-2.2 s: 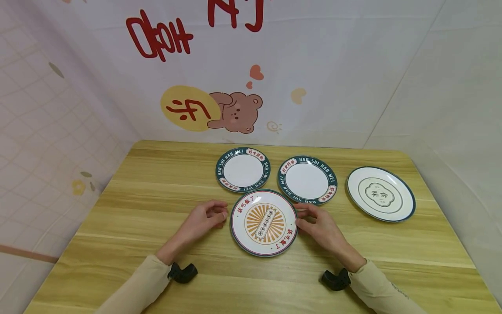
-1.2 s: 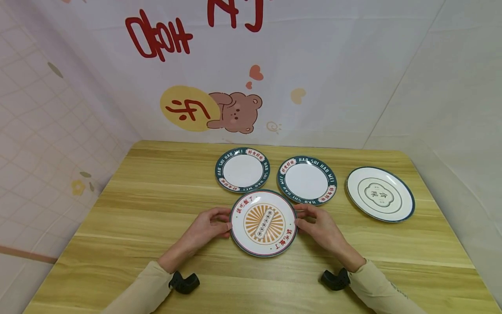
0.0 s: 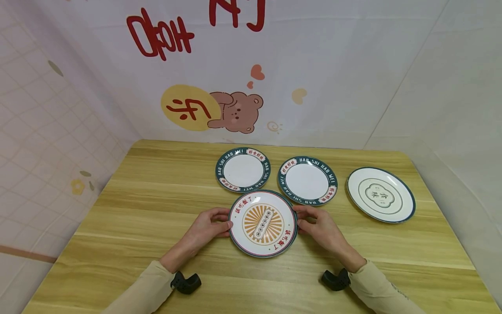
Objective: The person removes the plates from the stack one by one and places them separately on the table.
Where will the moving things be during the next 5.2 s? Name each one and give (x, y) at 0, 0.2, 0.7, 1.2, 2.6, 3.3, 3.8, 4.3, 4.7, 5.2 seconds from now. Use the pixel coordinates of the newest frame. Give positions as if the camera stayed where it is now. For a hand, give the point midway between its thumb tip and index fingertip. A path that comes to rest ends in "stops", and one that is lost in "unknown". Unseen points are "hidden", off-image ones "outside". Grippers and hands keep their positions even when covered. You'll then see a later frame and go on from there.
white plate with orange sunburst: (263, 222) (262, 223) (262, 223) (260, 224) (250, 225) (240, 225) (226, 219) (210, 209) (203, 203) (192, 195)
left hand: (232, 219) (232, 219) (232, 219) (230, 219) (219, 220) (207, 218) (194, 213) (177, 204) (170, 199) (160, 191)

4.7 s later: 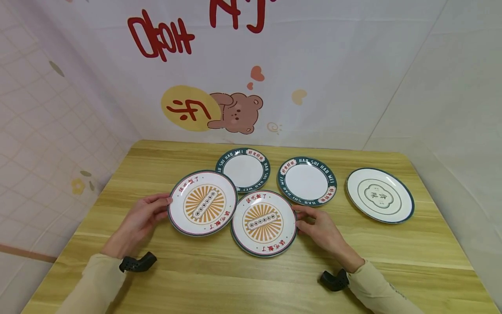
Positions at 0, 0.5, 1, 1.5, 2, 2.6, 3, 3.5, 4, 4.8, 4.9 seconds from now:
white plate with orange sunburst: (203, 203) (192, 195) (185, 188) (182, 184) (181, 181) (183, 181) stops
left hand: (170, 199) (160, 191) (155, 184) (154, 179) (157, 175) (157, 171) (158, 170) (159, 169) (161, 168) (160, 173) (159, 173)

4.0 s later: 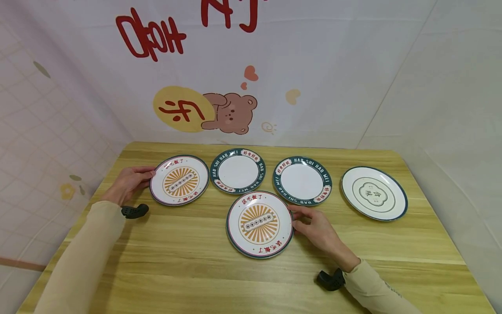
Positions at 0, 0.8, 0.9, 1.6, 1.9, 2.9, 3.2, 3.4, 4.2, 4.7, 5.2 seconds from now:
left hand: (154, 170) (153, 175) (152, 175) (145, 168) (156, 175) (208, 213) (215, 218) (219, 219) (227, 222) (227, 222) (220, 221)

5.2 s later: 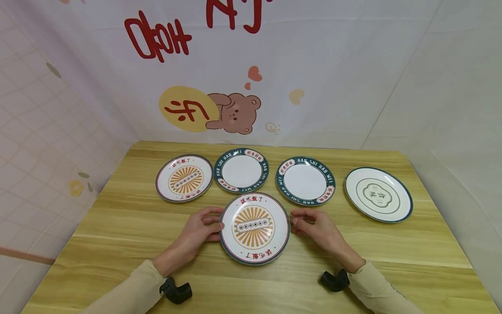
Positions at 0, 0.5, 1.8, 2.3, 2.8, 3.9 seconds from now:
white plate with orange sunburst: (254, 228) (237, 229) (191, 236) (178, 240) (174, 239) (170, 239)
left hand: (223, 219) (207, 219) (163, 225) (150, 228) (147, 227) (144, 209)

